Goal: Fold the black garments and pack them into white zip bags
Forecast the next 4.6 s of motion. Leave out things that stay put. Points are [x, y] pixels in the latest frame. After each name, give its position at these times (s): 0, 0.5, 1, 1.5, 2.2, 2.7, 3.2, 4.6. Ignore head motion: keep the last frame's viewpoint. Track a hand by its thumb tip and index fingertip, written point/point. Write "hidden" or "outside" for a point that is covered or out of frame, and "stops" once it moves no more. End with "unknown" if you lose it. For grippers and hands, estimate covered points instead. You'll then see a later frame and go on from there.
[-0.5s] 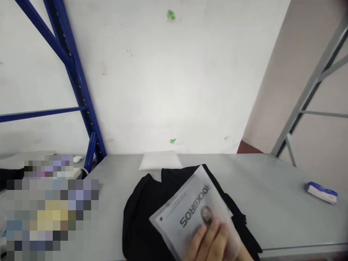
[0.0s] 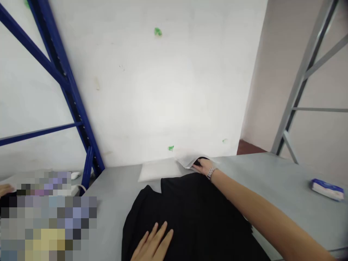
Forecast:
white zip bag: [198, 187] [197, 164] stops
black garment: [188, 221] [188, 221] [190, 218] [189, 199] [182, 213] [192, 211] [171, 200] [164, 221]

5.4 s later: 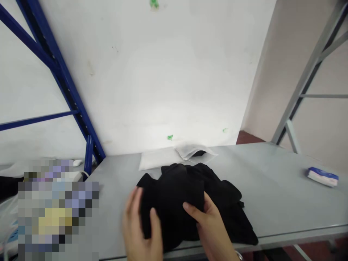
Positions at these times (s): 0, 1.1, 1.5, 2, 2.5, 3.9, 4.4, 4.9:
black garment: [171, 203] [198, 198] [202, 201] [200, 206] [183, 218] hidden hidden [194, 146]
white zip bag: [159, 159] [160, 155] [144, 192] [143, 187] [153, 201] hidden hidden [193, 149]
left hand: [155, 206]/[142, 187] [162, 161]/[160, 157] [136, 165]/[139, 170] [155, 200]/[154, 206] [160, 203]/[161, 216] [156, 214]/[154, 193] unknown
right hand: [183, 203]/[185, 184] [208, 190]/[201, 184] [215, 187]/[204, 182] [210, 190]/[203, 183] [186, 213]/[180, 209] unknown

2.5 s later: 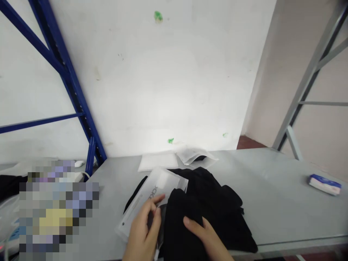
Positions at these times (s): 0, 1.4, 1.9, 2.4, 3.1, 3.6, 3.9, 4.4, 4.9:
black garment: [182, 221] hidden hidden [194, 150] stops
white zip bag: [152, 203] hidden hidden [194, 153] stops
black garment: hidden [183, 206] [183, 206] [183, 206] [183, 206] [187, 210] [182, 202] [187, 196] [175, 203]
left hand: [159, 205]/[160, 218] [155, 216]/[154, 195] unknown

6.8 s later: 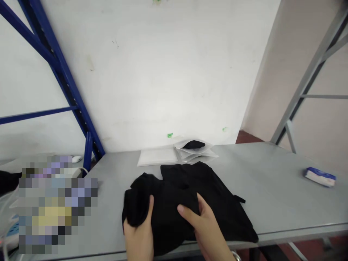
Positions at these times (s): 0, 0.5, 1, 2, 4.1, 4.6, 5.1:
black garment: [163, 210] [182, 204] [201, 198] [205, 195] hidden [194, 142] [194, 142]
white zip bag: [158, 157] [158, 157] [158, 157] [148, 187] hidden [193, 144] [193, 144]
left hand: [152, 194]/[141, 183] [180, 213]/[171, 195] [167, 168]/[167, 168] [131, 165]/[135, 172] unknown
right hand: [179, 206]/[179, 191] [184, 206]/[182, 194] [208, 191]/[200, 187] [213, 187]/[203, 190] unknown

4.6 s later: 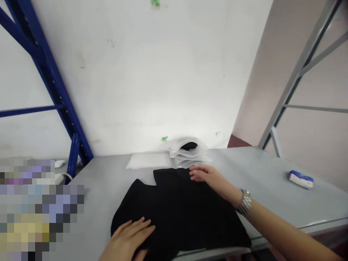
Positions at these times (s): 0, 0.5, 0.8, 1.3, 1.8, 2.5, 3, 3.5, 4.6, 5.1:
black garment: [179, 212] [179, 212] [181, 233] [182, 214] [185, 204] [179, 208] [179, 204] [148, 214] [169, 214] [180, 229]
left hand: [146, 244]/[156, 228] [122, 236]/[134, 232] [118, 247]/[120, 247] [143, 195]/[144, 192] [159, 199]/[165, 200] [135, 208]/[134, 207] [193, 260]/[164, 201] unknown
right hand: [193, 171]/[189, 170] [237, 222]/[218, 212] [239, 232]/[231, 228] [221, 203]/[211, 191] [223, 188]/[216, 190] [213, 202]/[213, 195] [212, 173]/[193, 163] [171, 219]/[164, 204] [180, 217]/[188, 191] [188, 209]/[187, 199]

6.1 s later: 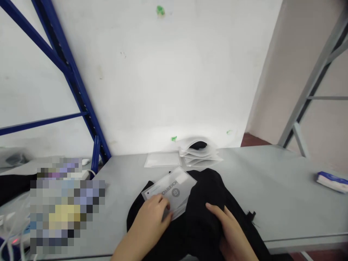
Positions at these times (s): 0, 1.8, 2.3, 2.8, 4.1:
black garment: [204, 214] [205, 158] [198, 139] stops
white zip bag: [170, 193] [202, 159] [197, 142] stops
black garment: hidden [190, 210] [190, 210] [191, 221] [191, 217]
left hand: [171, 216]/[174, 214] [192, 246]/[183, 208] unknown
right hand: [207, 202]/[204, 195] [208, 145]/[202, 145] [196, 140]/[194, 139] [257, 259]/[239, 241] [245, 203]/[247, 210]

